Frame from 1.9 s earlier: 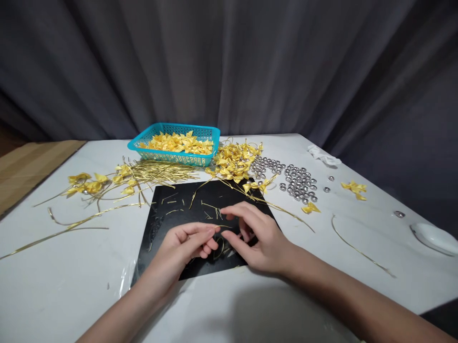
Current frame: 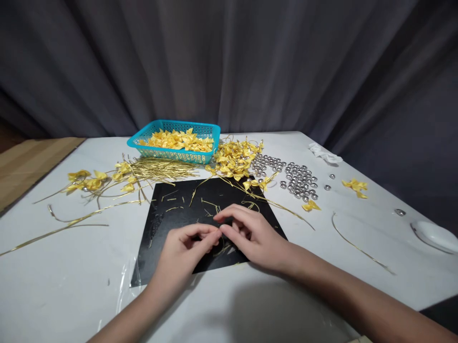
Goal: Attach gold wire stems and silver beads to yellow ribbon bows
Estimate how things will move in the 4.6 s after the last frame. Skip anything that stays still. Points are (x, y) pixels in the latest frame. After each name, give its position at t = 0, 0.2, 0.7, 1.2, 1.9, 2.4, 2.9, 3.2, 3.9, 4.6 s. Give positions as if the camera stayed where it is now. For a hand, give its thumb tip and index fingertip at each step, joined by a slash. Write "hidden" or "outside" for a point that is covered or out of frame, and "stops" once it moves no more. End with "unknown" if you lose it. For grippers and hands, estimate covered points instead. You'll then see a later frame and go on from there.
gold wire stem: (220, 232) (216, 230) (216, 227) (215, 228) (220, 226) (219, 227) (220, 224) (225, 225) (222, 229) (216, 222)
left hand: (222, 233)/(222, 239) (220, 228)/(220, 236) (219, 230)/(218, 235) (215, 230)/(206, 234) (215, 229)/(215, 223) (212, 225)/(211, 222) (216, 229)/(216, 227) (223, 237)/(225, 232) (219, 226)/(219, 230) (223, 234)/(226, 222)
right hand: (222, 228)/(215, 228) (215, 231)/(212, 231) (214, 230)/(219, 231) (215, 230)/(218, 232) (221, 219)/(223, 223) (223, 223)/(230, 229) (221, 222)/(225, 228) (229, 212)/(235, 217) (222, 224)/(221, 222) (227, 216)/(229, 222)

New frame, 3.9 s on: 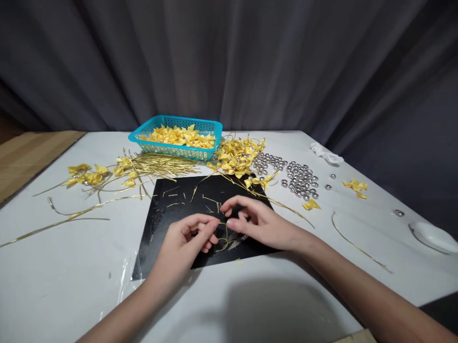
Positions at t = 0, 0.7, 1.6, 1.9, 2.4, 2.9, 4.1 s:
gold wire stem: (224, 225) (218, 217) (222, 227) (219, 220) (220, 221) (220, 226) (219, 226)
left hand: (222, 222)/(221, 226) (226, 230)/(228, 218) (227, 232)/(227, 234) (226, 226)/(222, 228) (224, 224)/(220, 230) (219, 230)/(219, 233) (219, 227)/(221, 228)
right hand: (224, 220)/(224, 217) (230, 212)/(231, 218) (226, 225)/(225, 227) (217, 227)/(217, 225) (218, 226)/(222, 227) stops

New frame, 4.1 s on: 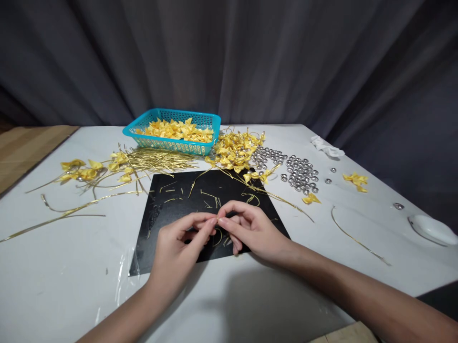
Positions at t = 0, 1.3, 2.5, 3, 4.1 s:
gold wire stem: (217, 221) (220, 220) (225, 215) (222, 219) (213, 206)
small metal thread snips: (228, 239) (228, 239) (228, 239) (228, 239) (234, 205)
left hand: (217, 222)/(219, 224) (223, 218)/(219, 226) (223, 223)/(219, 233) (219, 224)/(222, 220) (213, 209)/(210, 219)
right hand: (216, 220)/(218, 222) (226, 216)/(223, 219) (231, 203)/(233, 209) (227, 208)/(230, 216) (241, 209)/(243, 208)

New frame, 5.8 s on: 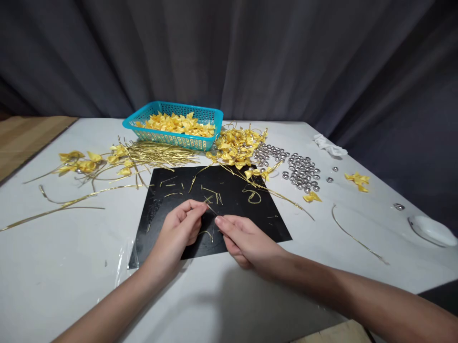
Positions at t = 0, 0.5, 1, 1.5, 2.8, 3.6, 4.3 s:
gold wire stem: (208, 200) (214, 207) (214, 208) (215, 209) (218, 218) (220, 221) (223, 210)
small metal thread snips: (214, 212) (214, 210) (214, 210) (215, 211) (227, 200) stops
left hand: (211, 203)/(203, 215) (214, 207)/(206, 220) (215, 208)/(206, 222) (214, 209)/(206, 223) (226, 216)/(215, 230) stops
right hand: (214, 215)/(227, 234) (215, 212)/(227, 231) (215, 214)/(225, 231) (215, 214)/(228, 232) (220, 216)/(217, 212) (220, 217)/(222, 222) (230, 200)/(233, 204)

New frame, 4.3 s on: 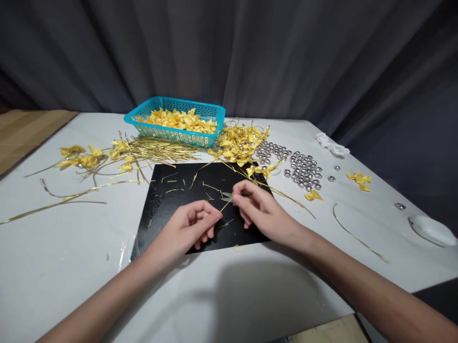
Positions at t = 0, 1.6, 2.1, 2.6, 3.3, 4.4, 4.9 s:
yellow ribbon bow: hidden hidden hidden (199, 137) (217, 218) (219, 224) (224, 207)

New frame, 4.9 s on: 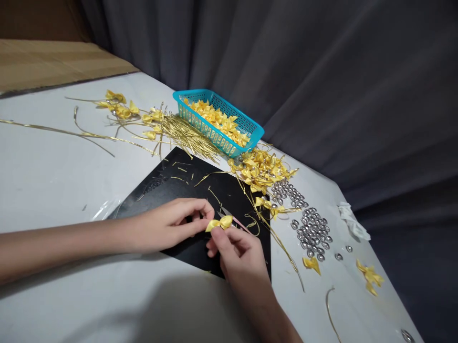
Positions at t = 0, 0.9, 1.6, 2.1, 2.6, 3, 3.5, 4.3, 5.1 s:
gold wire stem: hidden hidden (222, 249) (222, 249) (222, 249) (225, 244) (219, 235) hidden (233, 241)
yellow ribbon bow: (219, 224) (214, 223) (205, 193) (206, 196) (207, 198) (212, 221) (221, 258) (213, 263) (213, 220)
left hand: (215, 221)/(208, 230) (215, 233)/(212, 226) (207, 195)/(201, 194) (208, 201)/(202, 199) (209, 201)/(202, 200) (210, 221)/(206, 223) (213, 256)/(216, 261) (206, 258)/(211, 273) (212, 224)/(213, 214)
right hand: (210, 226)/(212, 251) (221, 221)/(224, 214) (228, 224)/(223, 225) (223, 222)/(220, 225) (224, 231)/(225, 229) (233, 223)/(228, 228) (226, 228)/(223, 237) (214, 242)/(204, 237) (247, 216)/(243, 218)

